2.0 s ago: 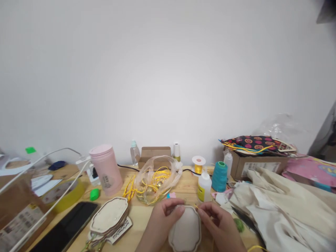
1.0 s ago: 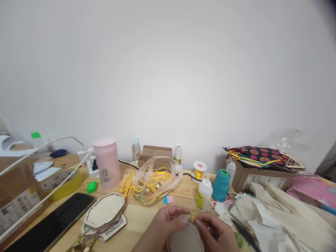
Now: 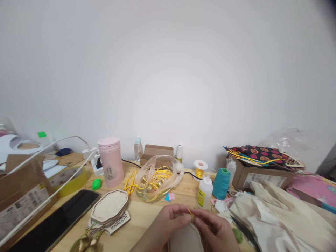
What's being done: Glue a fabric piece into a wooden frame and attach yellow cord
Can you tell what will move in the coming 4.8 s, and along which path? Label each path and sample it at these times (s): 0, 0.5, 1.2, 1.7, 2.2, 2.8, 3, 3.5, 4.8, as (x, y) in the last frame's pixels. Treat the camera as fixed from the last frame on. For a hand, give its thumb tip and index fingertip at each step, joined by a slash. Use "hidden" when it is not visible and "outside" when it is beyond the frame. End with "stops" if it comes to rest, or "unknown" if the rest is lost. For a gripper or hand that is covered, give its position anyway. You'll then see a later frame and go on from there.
wooden frame with white fabric: (186, 239) (184, 243) (183, 245) (184, 246) (184, 246) (183, 247) (184, 245) (182, 233) (193, 212)
length of yellow cord: (191, 213) (190, 215) (191, 218) (190, 218) (191, 220) hidden hidden hidden hidden
left hand: (192, 217)/(195, 212) (193, 220)/(192, 218) (192, 220)/(191, 224) (193, 222)/(194, 227) (194, 223)/(194, 228) (194, 220)/(193, 231) (194, 218)/(193, 230) (182, 200)/(182, 211) (186, 208)/(192, 205)
right hand: (194, 219)/(187, 212) (194, 220)/(187, 213) (193, 222)/(186, 217) (192, 223)/(186, 220) (192, 223)/(189, 223) (191, 224)/(189, 226) (193, 225)/(189, 223) (194, 221)/(190, 225) (203, 211)/(198, 223)

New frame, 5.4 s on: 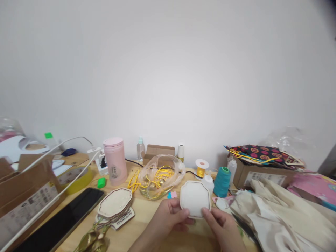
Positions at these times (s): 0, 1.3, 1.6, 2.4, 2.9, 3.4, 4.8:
wooden frame with white fabric: (195, 199) (193, 202) (192, 203) (192, 203) (194, 207) (196, 212) (197, 211)
left hand: (192, 211)/(195, 204) (198, 221)/(200, 205) (198, 225)/(199, 204) (198, 224)/(200, 204) (199, 231)/(200, 204) (192, 208)/(197, 202) (188, 202)/(191, 198)
right hand: (202, 207)/(203, 223) (199, 213)/(197, 224) (198, 215)/(196, 224) (199, 214)/(196, 219) (203, 208)/(202, 218) (205, 207)/(202, 214) (206, 206)/(201, 202)

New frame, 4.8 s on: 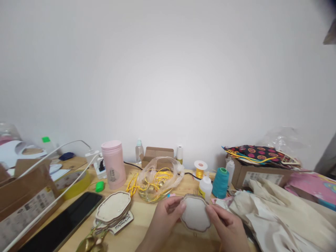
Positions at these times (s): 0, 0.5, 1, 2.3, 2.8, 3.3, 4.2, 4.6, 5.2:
wooden frame with white fabric: (195, 213) (192, 205) (186, 208) (179, 219) (191, 228) (179, 220) (185, 226) (187, 233) (192, 239)
length of yellow cord: hidden hidden (205, 228) hidden hidden hidden (198, 212) (198, 216) (196, 217)
left hand: (187, 204)/(190, 200) (190, 210)/(186, 190) (196, 215)/(173, 188) (174, 203)/(184, 188) (176, 200)/(183, 206) (173, 190)/(180, 195) (185, 203)/(185, 203) (190, 212)/(188, 210) (194, 221)/(195, 217)
right hand: (204, 207)/(200, 204) (203, 211)/(199, 205) (195, 224)/(190, 216) (193, 219)/(188, 227) (198, 226)/(203, 244) (196, 221)/(193, 242) (201, 215)/(197, 215) (200, 216)/(200, 224) (201, 219)/(204, 228)

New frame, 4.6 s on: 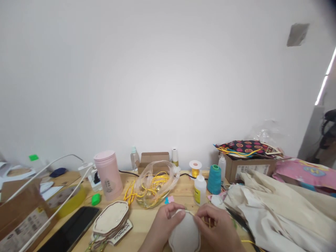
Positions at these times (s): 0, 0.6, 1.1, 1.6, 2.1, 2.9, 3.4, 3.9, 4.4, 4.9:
wooden frame with white fabric: (185, 232) (190, 238) (191, 239) (192, 240) (194, 241) (183, 245) (175, 244) (176, 246) (178, 242) (180, 245)
length of yellow cord: (194, 215) (192, 216) (194, 217) (194, 215) (199, 218) (203, 216) (215, 227) (189, 231) (192, 229) (193, 233)
left hand: (186, 212)/(185, 210) (191, 220)/(192, 216) (191, 221)/(193, 216) (194, 224)/(202, 215) (194, 229)/(196, 223) (195, 235)/(196, 239) (186, 219)/(186, 228) (189, 223)/(190, 230) (188, 220)/(188, 222) (189, 225)/(192, 211)
right hand: (196, 215)/(196, 222) (198, 217)/(201, 226) (197, 217)/(200, 225) (192, 217)/(191, 214) (196, 209)/(197, 216) (211, 194)/(210, 200) (219, 193)/(216, 206) (198, 217)/(189, 205) (191, 238)/(182, 249) (190, 233)/(203, 248)

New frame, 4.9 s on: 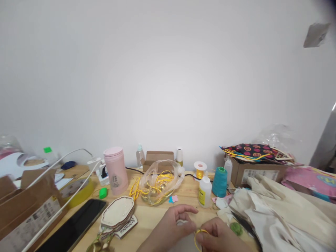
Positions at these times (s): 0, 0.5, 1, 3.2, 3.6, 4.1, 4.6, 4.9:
wooden frame with white fabric: (185, 243) (188, 212) hidden (190, 207) (185, 205) (183, 201) (182, 200) (180, 197)
length of yellow cord: (198, 233) (203, 218) (195, 245) (198, 219) (193, 224) outside outside outside
left hand: (194, 225)/(196, 211) (184, 201)/(187, 194) unknown
right hand: (196, 233)/(208, 249) (202, 207)/(210, 226) (193, 229)/(201, 248) (199, 223)/(190, 246) (196, 228)/(189, 249) (227, 249)/outside unknown

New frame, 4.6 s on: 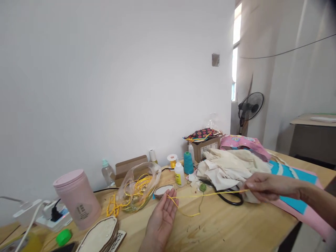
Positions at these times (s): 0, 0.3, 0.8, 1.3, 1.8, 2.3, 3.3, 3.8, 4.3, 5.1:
length of yellow cord: (203, 202) (209, 200) (176, 205) (175, 196) (177, 192) (170, 201) (195, 209) (220, 198) (194, 202) (168, 204)
left hand: (168, 194)/(169, 190) (166, 195)/(167, 190) (168, 194)/(169, 190) (170, 194)/(171, 191) (167, 193)/(169, 191) (163, 193)/(165, 188) (159, 195)/(161, 189) (159, 194)/(160, 187) (160, 194)/(161, 189) (163, 193)/(164, 190)

